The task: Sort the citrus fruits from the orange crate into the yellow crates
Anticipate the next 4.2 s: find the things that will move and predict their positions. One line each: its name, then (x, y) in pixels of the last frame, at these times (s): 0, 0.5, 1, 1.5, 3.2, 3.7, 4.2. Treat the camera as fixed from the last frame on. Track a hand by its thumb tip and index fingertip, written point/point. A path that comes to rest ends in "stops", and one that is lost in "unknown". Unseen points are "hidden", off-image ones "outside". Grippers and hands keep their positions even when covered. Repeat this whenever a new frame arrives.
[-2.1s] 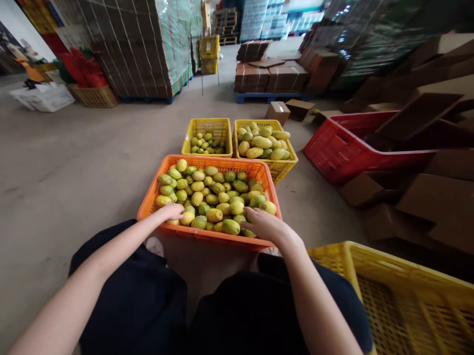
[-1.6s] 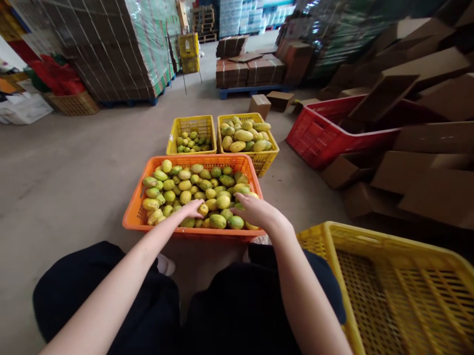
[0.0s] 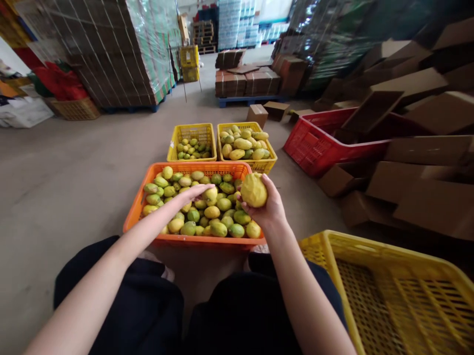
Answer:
large wrinkled yellow citrus: (253, 190) (214, 199) (211, 187) (215, 186) (216, 206) (221, 195) hidden
small round yellow citrus: (194, 194) (184, 189) (185, 185) (187, 188) (195, 197) (201, 188) (197, 188)
right hand: (259, 177)/(247, 180) (205, 188)/(205, 189) (190, 192)/(203, 174) (192, 191)/(202, 176) (209, 193)/(202, 196) (214, 177)/(218, 182) unknown

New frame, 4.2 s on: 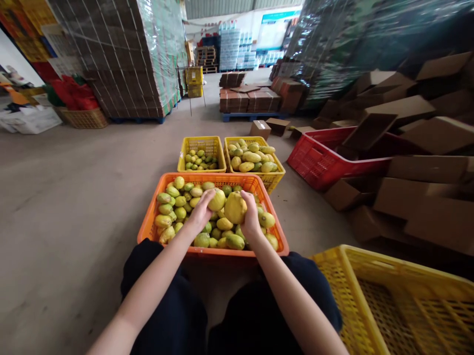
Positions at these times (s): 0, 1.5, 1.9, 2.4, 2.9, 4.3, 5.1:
small round yellow citrus: (216, 199) (209, 200) (207, 200) (209, 193) (209, 194) (210, 198) (211, 197)
left hand: (215, 190)/(217, 190) (201, 186)/(209, 189) (201, 187)/(210, 190) (207, 186)/(214, 190) (203, 188)/(215, 191) (205, 190)/(216, 193) (202, 186)/(221, 204)

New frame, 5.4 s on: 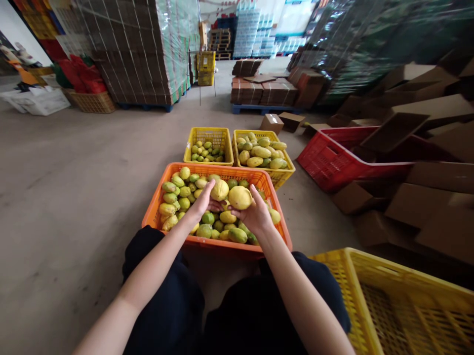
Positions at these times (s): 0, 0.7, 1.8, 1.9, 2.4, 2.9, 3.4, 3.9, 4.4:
large wrinkled yellow citrus: (240, 197) (248, 193) (244, 189) (243, 190) (246, 192) (242, 193) (241, 204) (236, 210) (235, 217)
small round yellow citrus: (218, 190) (225, 191) (221, 186) (221, 187) (224, 185) (220, 188) (219, 195) (213, 204) (212, 210)
left hand: (213, 180)/(226, 189) (233, 203)/(228, 181) (219, 183)/(220, 182) (223, 186)/(221, 183) (219, 183)/(215, 182) (214, 183)/(218, 181) (230, 195)/(222, 188) (210, 180)/(218, 186) (212, 180)/(219, 201)
right hand: (245, 184)/(234, 193) (238, 197)/(251, 183) (251, 189)/(248, 186) (246, 191)/(244, 185) (254, 190)/(248, 189) (251, 191)/(248, 189) (233, 200)/(234, 196) (240, 195)/(231, 201) (237, 197)/(227, 208)

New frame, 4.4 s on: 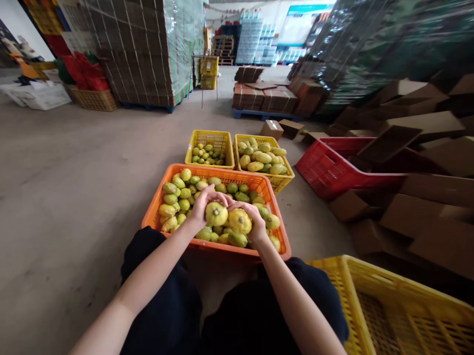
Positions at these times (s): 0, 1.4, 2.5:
large wrinkled yellow citrus: (239, 221) (241, 195) (244, 204)
small round yellow citrus: (216, 213) (221, 190) (217, 198)
left hand: (216, 184)/(224, 205) (219, 190)/(218, 179) (215, 183)/(223, 187)
right hand: (242, 202)/(230, 212) (244, 197)/(244, 189) (250, 191)/(244, 192)

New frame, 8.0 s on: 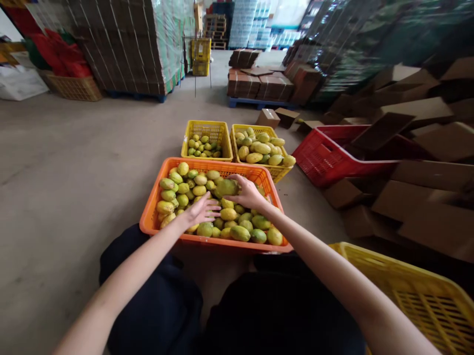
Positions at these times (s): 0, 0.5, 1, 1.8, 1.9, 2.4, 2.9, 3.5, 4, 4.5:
large green citrus: (227, 187) (185, 194) (176, 193) (205, 203) (214, 203) (230, 202) (229, 201) (203, 200) (202, 199) (205, 192)
smooth oval yellow citrus: (274, 213) (274, 213) (271, 212) (260, 201) (257, 200) (257, 200) (256, 200) (245, 201) (249, 204) (248, 198)
left hand: (211, 197)/(217, 203) (175, 184)/(184, 179) (168, 179)/(175, 178) (201, 181)/(207, 188) (209, 182)/(216, 190) (231, 185)/(242, 193) (229, 179)/(237, 191) (195, 179)/(204, 183) (194, 182)/(202, 181) (193, 181)/(201, 180)
right hand: (224, 196)/(226, 180) (245, 220)/(242, 212) (273, 221)/(267, 209) (261, 195)/(254, 192) (251, 200)/(250, 192) (241, 208)/(251, 189) (244, 204)/(250, 190) (251, 191)/(240, 191) (253, 190)/(244, 192) (254, 186)/(244, 191)

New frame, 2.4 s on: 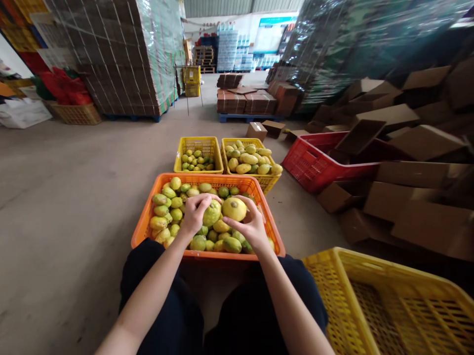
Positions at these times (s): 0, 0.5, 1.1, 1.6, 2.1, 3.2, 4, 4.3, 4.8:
large green citrus: (210, 212) (210, 212) (188, 213) (188, 211) (192, 204) (199, 205) (210, 210) (211, 213) (209, 218)
smooth oval yellow citrus: (234, 209) (234, 209) (227, 211) (232, 213) (231, 208) (231, 211) (247, 215) stops
left hand: (210, 196)/(221, 203) (209, 191)/(217, 201) (180, 193)/(188, 196) (179, 195)/(186, 194) (179, 195)/(187, 193) (190, 197)/(202, 195) (201, 194)/(210, 186) (204, 197)/(213, 186) (206, 194)/(215, 192)
right hand: (221, 218)/(232, 199) (224, 213)/(231, 200) (233, 201)/(223, 201) (236, 200)/(227, 202) (236, 196)/(228, 201) (238, 198)/(220, 208) unknown

